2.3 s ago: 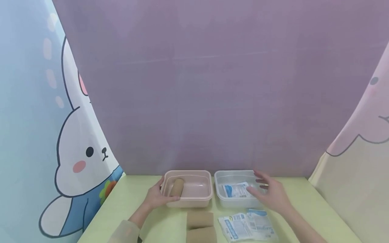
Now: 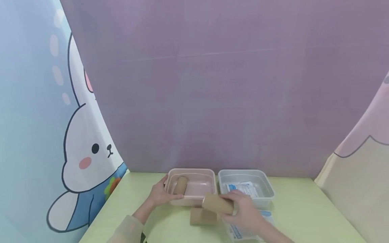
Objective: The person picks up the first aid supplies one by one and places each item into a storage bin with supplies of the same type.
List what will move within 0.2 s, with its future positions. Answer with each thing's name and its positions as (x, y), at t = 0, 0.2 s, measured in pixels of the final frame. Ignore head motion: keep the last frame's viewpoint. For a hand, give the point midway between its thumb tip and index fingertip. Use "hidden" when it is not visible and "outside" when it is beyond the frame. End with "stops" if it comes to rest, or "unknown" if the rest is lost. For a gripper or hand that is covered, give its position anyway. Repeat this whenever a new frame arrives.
tan bandage roll: (218, 205) (223, 185)
right hand: (219, 205) (224, 187)

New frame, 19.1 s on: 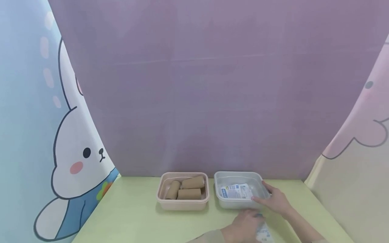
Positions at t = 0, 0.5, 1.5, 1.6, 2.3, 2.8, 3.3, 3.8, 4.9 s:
white surgical packet with blue top: (261, 229) (260, 229) (239, 187) (235, 182) (242, 180) (244, 184) (242, 187) (235, 188) (235, 188)
left hand: (265, 235) (263, 235) (241, 188) (238, 183) (244, 181) (245, 185) (246, 180) (244, 175) (251, 225)

